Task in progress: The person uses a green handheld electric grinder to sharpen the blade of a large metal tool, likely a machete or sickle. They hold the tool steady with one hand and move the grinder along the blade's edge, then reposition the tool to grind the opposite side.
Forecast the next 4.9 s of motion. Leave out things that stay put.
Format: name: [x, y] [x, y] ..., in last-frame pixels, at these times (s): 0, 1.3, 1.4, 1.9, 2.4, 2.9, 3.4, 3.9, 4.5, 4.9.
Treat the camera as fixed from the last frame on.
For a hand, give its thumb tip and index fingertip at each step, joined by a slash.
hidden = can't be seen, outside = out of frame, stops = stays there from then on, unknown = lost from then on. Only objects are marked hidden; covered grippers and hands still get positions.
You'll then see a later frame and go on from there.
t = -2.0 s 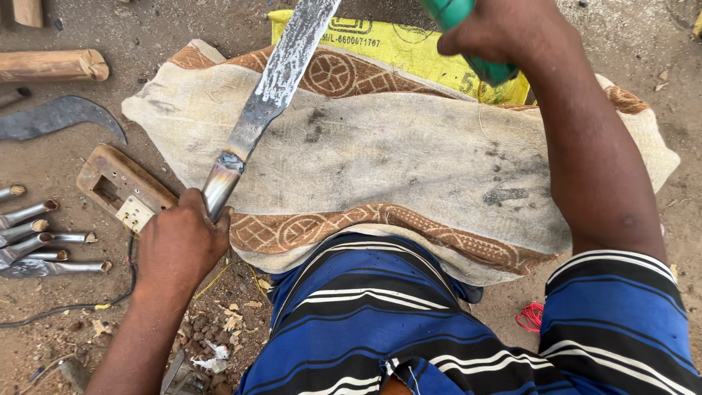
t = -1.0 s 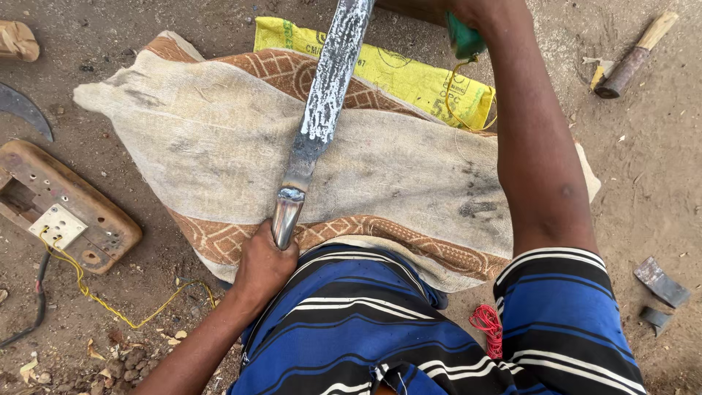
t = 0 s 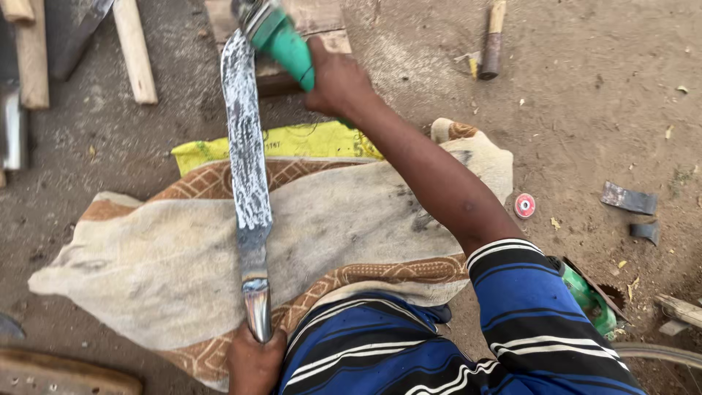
large machete with steel handle: [251, 197] [253, 191] [259, 187] [239, 182] [249, 145] [255, 148] stops
green angle grinder: [287, 48] [350, 62] [372, 49] [397, 48] [341, 84] [343, 87] [329, 96] [381, 82] [327, 124] [378, 90]
left hand: [280, 328]/[266, 327] [274, 335]/[267, 335] [280, 340]/[272, 334] [251, 310]/[230, 316] [223, 258]/[202, 253] [221, 265]/[208, 254] stops
right hand: [324, 94]/[319, 44] [346, 92]/[355, 49] [368, 86]/[374, 48] [387, 72]/[392, 36] [355, 126]/[352, 72] [362, 131]/[354, 82] [349, 136]/[337, 77] [363, 85]/[367, 59] [351, 160]/[339, 112] [360, 92]/[365, 76]

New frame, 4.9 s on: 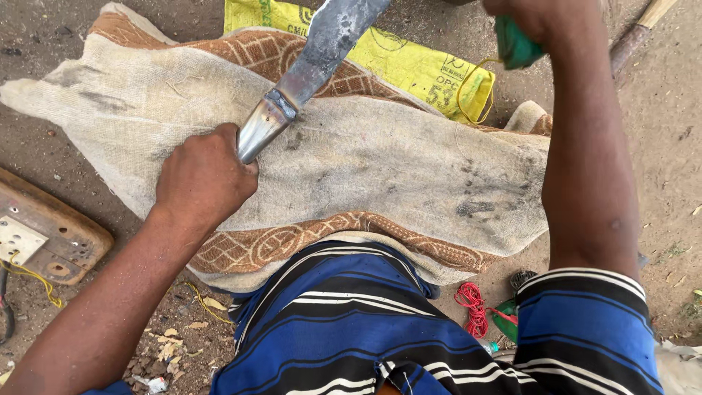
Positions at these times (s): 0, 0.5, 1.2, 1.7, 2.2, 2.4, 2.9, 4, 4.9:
large machete with steel handle: [335, 33] [334, 33] [336, 31] [338, 26] [342, 22] [344, 21] [337, 19] [331, 19] [325, 25]
green angle grinder: [513, 31] [486, 19] [457, 19] outside outside outside [458, 7] [463, 14] [401, 76]
right hand: [492, 23]/[509, 3] [460, 44]/outside [437, 64]/outside [485, 19]/outside [491, 10]/outside outside [451, 64]/outside [448, 84]/[479, 15] [422, 144]/[438, 78]

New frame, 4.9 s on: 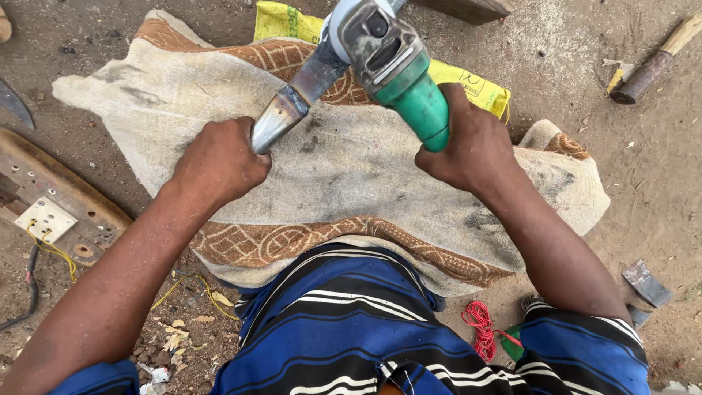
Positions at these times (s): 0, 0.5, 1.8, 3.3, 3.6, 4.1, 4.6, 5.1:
large machete with steel handle: [342, 42] [337, 41] [343, 76] [308, 42] stops
green angle grinder: [410, 90] [404, 72] [484, 53] [453, 36] [382, 94] [433, 62] [494, 15] [454, 28]
left hand: [262, 160]/[253, 142] [259, 161]/[248, 139] [255, 202]/[234, 187] [495, 50]/[477, 52] [431, 108]/[413, 85] [481, 77]/[461, 59] [535, 11]/[507, 22] [492, 34]/[469, 30]
right hand: [428, 153]/[444, 92] [424, 128]/[444, 65] [475, 126]/[503, 59] [432, 112]/[481, 24] [398, 169]/[410, 79] [428, 135]/[464, 42] [472, 62]/[513, 11] [437, 93]/[484, 2]

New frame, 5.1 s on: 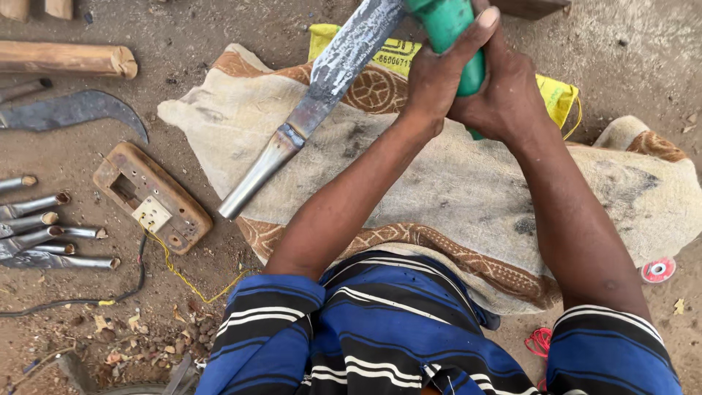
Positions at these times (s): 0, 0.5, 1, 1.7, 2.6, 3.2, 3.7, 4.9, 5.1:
large machete with steel handle: [338, 66] [338, 66] [338, 66] [338, 66] [338, 66] [338, 66] [338, 66] outside outside
green angle grinder: [449, 24] [394, 31] [381, 34] [392, 10] outside [404, 37] [467, 35] [584, 19] [562, 18]
left hand: [486, 25]/[479, 23] [431, 29]/[436, 22] [411, 38]/[422, 34] [418, 11]/[434, 14] [494, 6]/[495, 21] [450, 31]/[444, 16] [480, 88]/[447, 49] [50, 8]/[94, 34] [48, 13]/[91, 29]
right hand: [437, 90]/outside [407, 109]/[424, 2] [399, 112]/[414, 28] [399, 86]/outside [454, 57]/outside [433, 100]/[440, 17] [449, 93]/[464, 41] [534, 78]/[569, 19] [517, 77]/[551, 18]

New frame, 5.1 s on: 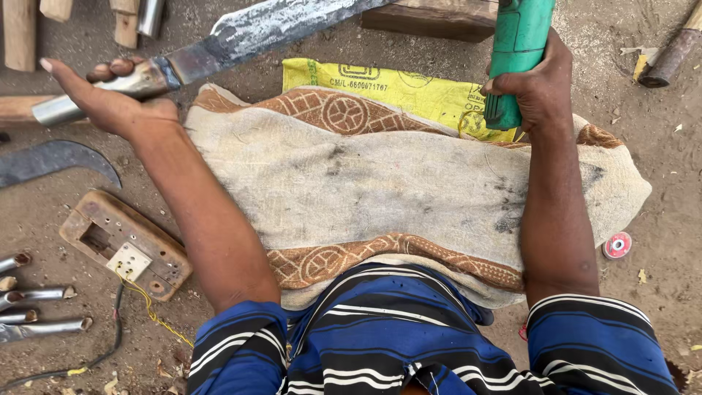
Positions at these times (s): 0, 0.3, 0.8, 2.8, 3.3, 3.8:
large machete with steel handle: [252, 33] [255, 61] [243, 51] hidden hidden [203, 63]
green angle grinder: [521, 31] [508, 35] [471, 49] [470, 64] [451, 75] [463, 73]
left hand: [57, 72]/[96, 83] [48, 72]/[75, 74] [37, 56]/[66, 66] unknown
right hand: [492, 84]/[512, 32] [481, 88]/[506, 35] [459, 104]/[483, 48] [450, 101]/[480, 60] [439, 115]/[467, 63] [457, 106]/[482, 62]

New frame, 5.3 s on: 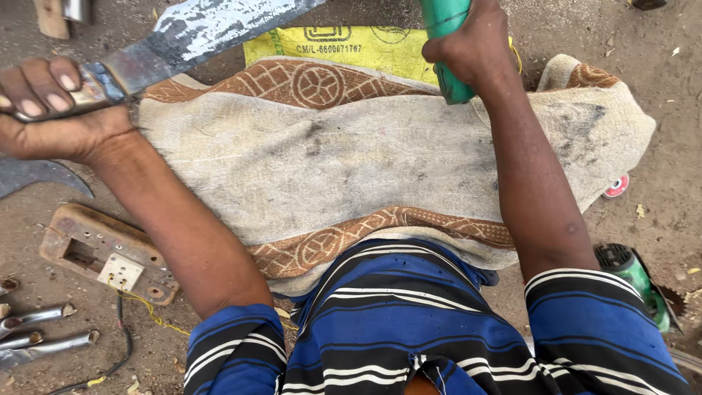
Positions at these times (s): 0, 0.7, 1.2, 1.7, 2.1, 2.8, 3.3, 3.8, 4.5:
large machete with steel handle: [203, 26] [218, 30] [211, 29] [218, 21] [206, 25] [217, 10] [220, 14] [217, 16] [223, 18]
green angle grinder: [445, 15] outside [337, 25] outside [309, 35] [370, 9] outside [321, 29] outside
left hand: outside/[22, 113] outside/[29, 128] outside/[37, 127] outside/[35, 123] outside/[44, 115] outside/[43, 112] outside/[41, 111] outside/[49, 115] outside/[33, 111]
right hand: [432, 58]/[457, 14] [440, 15]/outside [364, 99]/[379, 29] [418, 60]/[443, 2] [343, 107]/[348, 39] [379, 86]/[395, 20] [405, 67]/[428, 9] [365, 101]/[366, 43] outside

